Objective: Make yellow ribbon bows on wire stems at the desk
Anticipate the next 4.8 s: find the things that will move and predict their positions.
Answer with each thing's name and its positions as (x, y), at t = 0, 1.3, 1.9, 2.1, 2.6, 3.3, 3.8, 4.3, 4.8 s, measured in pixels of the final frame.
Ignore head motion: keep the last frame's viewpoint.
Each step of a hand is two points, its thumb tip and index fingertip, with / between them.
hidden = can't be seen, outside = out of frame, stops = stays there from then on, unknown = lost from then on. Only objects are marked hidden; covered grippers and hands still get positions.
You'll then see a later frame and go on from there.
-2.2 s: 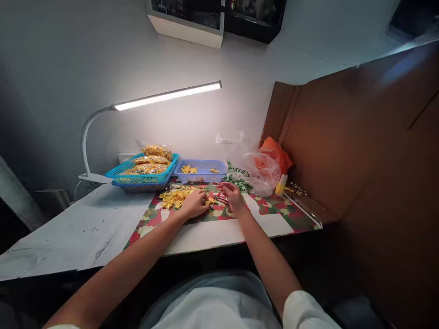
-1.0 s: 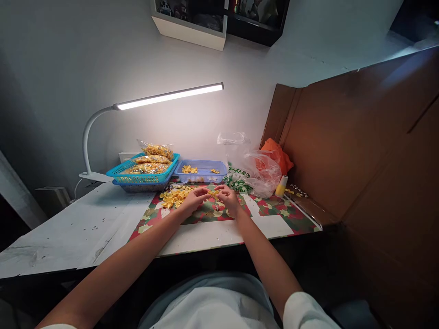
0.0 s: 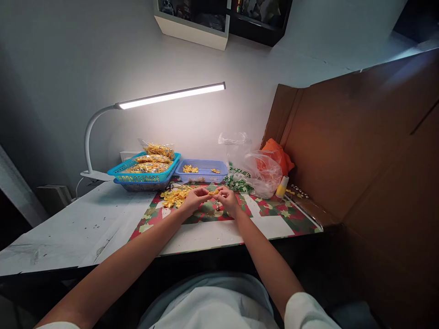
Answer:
sewing needle with thread: hidden hidden hidden hidden hidden hidden hidden (218, 185) (244, 174)
right hand: (214, 195)/(220, 202) (214, 197)/(217, 204) (214, 197)/(218, 203) (213, 196)/(217, 203) (213, 195)/(215, 201) (212, 194)/(213, 192) (212, 195)/(213, 195) (226, 183)/(223, 186) (246, 172)/(245, 176)

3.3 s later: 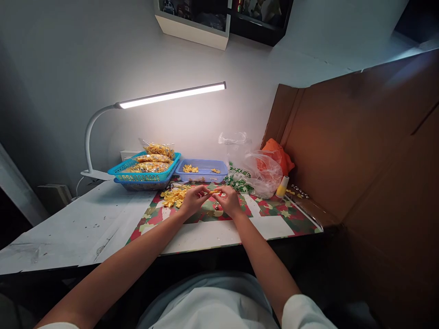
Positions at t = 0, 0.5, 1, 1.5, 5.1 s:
yellow ribbon bow with gold loop and bell: (213, 193) (213, 194) (213, 198) (210, 199) (203, 219)
sewing needle with thread: hidden hidden (218, 185) (245, 174) hidden
left hand: (212, 193)/(209, 196) (213, 195)/(210, 197) (210, 200)/(211, 203) (213, 201)/(211, 203) (219, 194)/(223, 189)
right hand: (213, 194)/(213, 192) (212, 195)/(213, 195) (226, 182)/(223, 186) (246, 171)/(245, 176) (206, 180)/(202, 181)

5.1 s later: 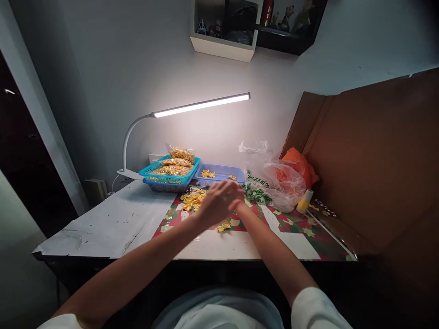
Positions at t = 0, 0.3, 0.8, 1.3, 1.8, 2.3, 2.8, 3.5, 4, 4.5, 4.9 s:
sewing needle with thread: hidden (229, 194) (226, 216) (224, 223) (225, 224) (225, 225) (226, 226) (225, 226) (225, 225) (225, 226) (230, 224)
left hand: (238, 203)/(242, 198) (213, 201)/(209, 206) (220, 213)/(219, 218) (218, 218)/(217, 218) (221, 222)/(222, 223) (224, 224)/(224, 223) (226, 227)/(225, 225) (224, 225)/(223, 225) (225, 225)/(225, 225) (226, 227)/(224, 228) (222, 227)/(220, 226)
right hand: (224, 187)/(220, 187) (231, 197)/(226, 200) (227, 214)/(230, 216) (227, 223)/(231, 224) (226, 224)/(230, 226) (226, 224)/(230, 226) (227, 224)/(231, 228) (225, 225)/(226, 225) (226, 224)/(224, 226) (227, 224)/(224, 228) (231, 222)/(229, 227)

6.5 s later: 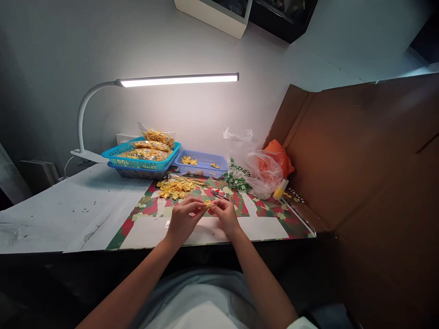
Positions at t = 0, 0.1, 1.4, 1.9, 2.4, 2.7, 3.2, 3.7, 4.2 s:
right hand: (208, 206)/(210, 206) (209, 206)/(210, 207) (209, 205)/(208, 210) (207, 208)/(210, 218) (207, 207)/(209, 216) (209, 207)/(207, 213) (209, 211)/(212, 217) (216, 223)/(217, 228) (213, 223)/(212, 228)

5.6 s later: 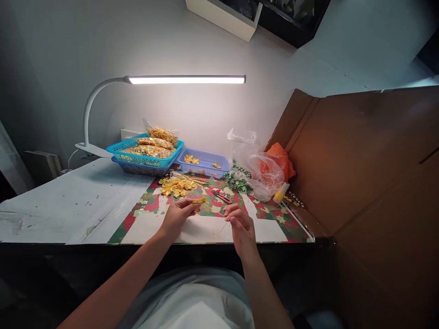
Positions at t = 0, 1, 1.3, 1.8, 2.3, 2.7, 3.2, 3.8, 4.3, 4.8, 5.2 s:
yellow ribbon bow with gold loop and bell: (199, 201) (217, 241) (211, 234) (206, 210) (206, 214) (206, 218) (207, 219) (206, 220) stops
sewing needle with thread: (224, 225) (214, 203) (210, 197) (212, 212) (211, 218) (212, 220) (212, 221) stops
left hand: (202, 203)/(199, 204) (215, 240)/(213, 241) (211, 234)/(206, 236) (204, 213)/(199, 214) (204, 217)/(199, 217) (203, 220)/(200, 221) (206, 223)/(201, 223) (205, 222)/(197, 225) (203, 223)/(197, 223) (203, 225)/(199, 226) (202, 227)/(199, 227)
right hand: (231, 217)/(225, 224) (214, 200)/(218, 204) (210, 194)/(210, 198) (216, 217)/(209, 213) (214, 221)/(209, 221) (215, 224)/(211, 225) stops

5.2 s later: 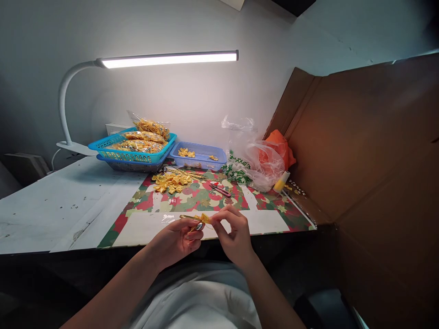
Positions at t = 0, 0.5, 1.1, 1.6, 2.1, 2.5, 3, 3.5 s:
left hand: (199, 224)/(196, 224) (198, 225)/(195, 225) (198, 224)/(195, 225) (201, 224)/(196, 226) (205, 218)/(198, 222) (208, 217)/(203, 216) stops
right hand: (213, 219)/(209, 225) (214, 221)/(209, 226) (215, 221)/(208, 226) (211, 221)/(208, 226) (210, 217)/(209, 221) (211, 219)/(204, 215) (210, 215)/(206, 215) (210, 213)/(204, 211)

